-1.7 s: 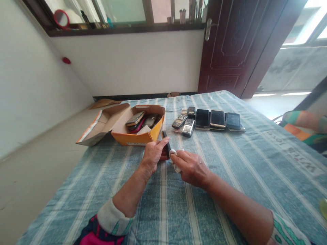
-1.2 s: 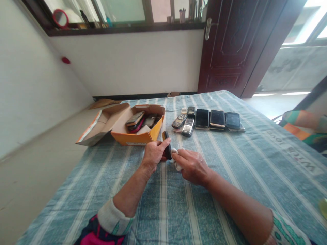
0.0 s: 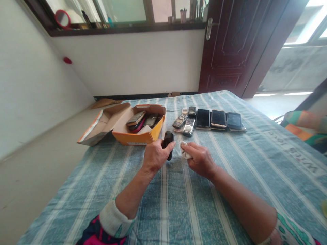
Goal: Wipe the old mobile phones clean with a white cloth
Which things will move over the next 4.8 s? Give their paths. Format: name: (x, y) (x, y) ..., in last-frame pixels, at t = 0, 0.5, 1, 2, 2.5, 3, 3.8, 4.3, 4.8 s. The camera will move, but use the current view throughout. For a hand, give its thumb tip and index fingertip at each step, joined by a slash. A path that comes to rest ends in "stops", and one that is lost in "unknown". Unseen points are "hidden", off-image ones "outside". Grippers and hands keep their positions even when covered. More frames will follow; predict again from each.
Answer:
dark slider mobile phone: (168, 144) (182, 150) (181, 152) (178, 156) (180, 154) (181, 152) (180, 147) (173, 135) (168, 127)
white cloth: (185, 151) (191, 143) (189, 150) (191, 155) (194, 155) (197, 153) (203, 146) (211, 139) (190, 146)
left hand: (175, 143)/(168, 149) (183, 155)/(176, 152) (185, 156)/(176, 152) (174, 154)/(171, 160) (177, 156)/(173, 157) (179, 160)/(177, 153) (176, 155)/(174, 148) (171, 144)/(167, 138) (165, 138)/(158, 132)
right hand: (188, 152)/(179, 149) (192, 145)/(184, 141) (188, 150)/(180, 146) (193, 153)/(183, 153) (194, 152)/(187, 150) (198, 153)/(189, 147) (204, 146)/(198, 139) (215, 144)/(208, 134) (197, 151)/(186, 142)

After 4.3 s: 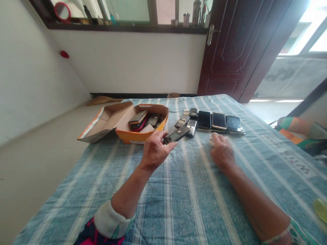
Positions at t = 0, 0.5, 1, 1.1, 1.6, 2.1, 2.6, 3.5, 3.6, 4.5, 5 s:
dark slider mobile phone: (177, 135) (174, 127) (184, 143) (185, 146) (182, 148) (187, 147) stops
white cloth: (213, 140) (193, 146) (184, 167) (198, 146) (189, 150) (194, 144) (191, 144) (193, 143) (195, 145) (194, 144) (190, 146)
left hand: (176, 143)/(171, 137) (171, 136)/(164, 130) (181, 149)/(179, 145) (184, 151)/(181, 148) (182, 154)/(182, 146) (182, 155)/(181, 142) stops
right hand: (217, 145)/(209, 136) (200, 151)/(189, 142) (185, 170)/(176, 166) (200, 146)/(195, 140) (195, 152)/(184, 144) (196, 149)/(190, 144) (193, 148)/(185, 143) (196, 148)/(189, 142) (198, 149)/(191, 142) (197, 151)/(190, 145) (193, 154)/(187, 148)

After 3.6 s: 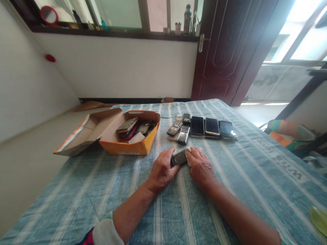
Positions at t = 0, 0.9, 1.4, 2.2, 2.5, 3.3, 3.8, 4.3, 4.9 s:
white cloth: (189, 154) (188, 153) (184, 155) (184, 155) (185, 154) (189, 149) (184, 151) (181, 153) (186, 153)
left hand: (177, 165)/(176, 151) (177, 166)/(177, 151) (177, 165)/(176, 152) (182, 162)/(178, 157) (183, 162)/(178, 156) (183, 163)/(178, 157) (179, 163)/(178, 158) (178, 164)/(179, 159) (182, 164)/(182, 157)
right hand: (192, 159)/(185, 151) (191, 161)/(184, 154) (187, 164)/(180, 158) (188, 161)/(182, 163) (190, 160)/(184, 162) (193, 156)/(185, 155) (186, 159)/(179, 156) (185, 160)/(178, 157) (189, 157)/(180, 153)

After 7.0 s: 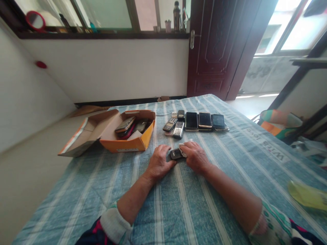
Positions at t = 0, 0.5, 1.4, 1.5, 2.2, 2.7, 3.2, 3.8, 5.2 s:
dark slider mobile phone: (178, 154) (178, 154) (177, 154) (177, 153) (176, 153) (172, 155) (176, 154) (176, 154) (181, 151)
white cloth: (183, 152) (183, 152) (182, 151) (182, 151) (181, 151) (176, 155) (174, 157) (173, 153) (166, 151)
left hand: (174, 161)/(172, 150) (170, 161)/(172, 151) (161, 147)/(163, 148) (162, 147)/(163, 149) (175, 155)/(171, 153) (175, 160)/(172, 152) (172, 162)/(173, 153) (174, 161)/(173, 152) (176, 152)/(174, 150)
right hand: (185, 151)/(178, 150) (185, 151)/(179, 149) (186, 151)/(178, 149) (186, 151)/(178, 149) (182, 152)/(177, 150) (177, 157)/(173, 159) (176, 167)/(171, 163) (176, 158)/(169, 159) (176, 161)/(163, 150)

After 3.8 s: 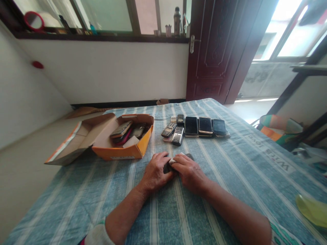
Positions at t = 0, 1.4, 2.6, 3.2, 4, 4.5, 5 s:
white cloth: (173, 162) (165, 161) (169, 162) (168, 161) (179, 162) (179, 160) (173, 159)
left hand: (173, 171)/(173, 160) (176, 162)/(174, 159) (171, 164)/(170, 160) (172, 165)/(174, 160) (171, 165)/(171, 157) (174, 171)/(174, 163) (172, 170)/(174, 158)
right hand: (176, 168)/(168, 169) (176, 172)/(162, 161) (178, 166)/(169, 160) (173, 168)/(169, 159) (182, 162)/(181, 163) (181, 163)/(180, 164) (172, 167)/(170, 165)

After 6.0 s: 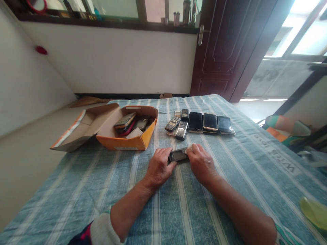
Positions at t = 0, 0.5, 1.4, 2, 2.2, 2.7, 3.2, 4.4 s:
white cloth: (188, 150) (184, 151) (179, 153) (177, 147) (179, 146) (174, 152) stops
right hand: (191, 154)/(188, 154) (186, 156)/(182, 156) (180, 159)/(177, 157) (175, 156)/(173, 156) (177, 156)/(175, 157) (174, 159)/(171, 159) (173, 159)/(170, 159) (177, 163)/(171, 158)

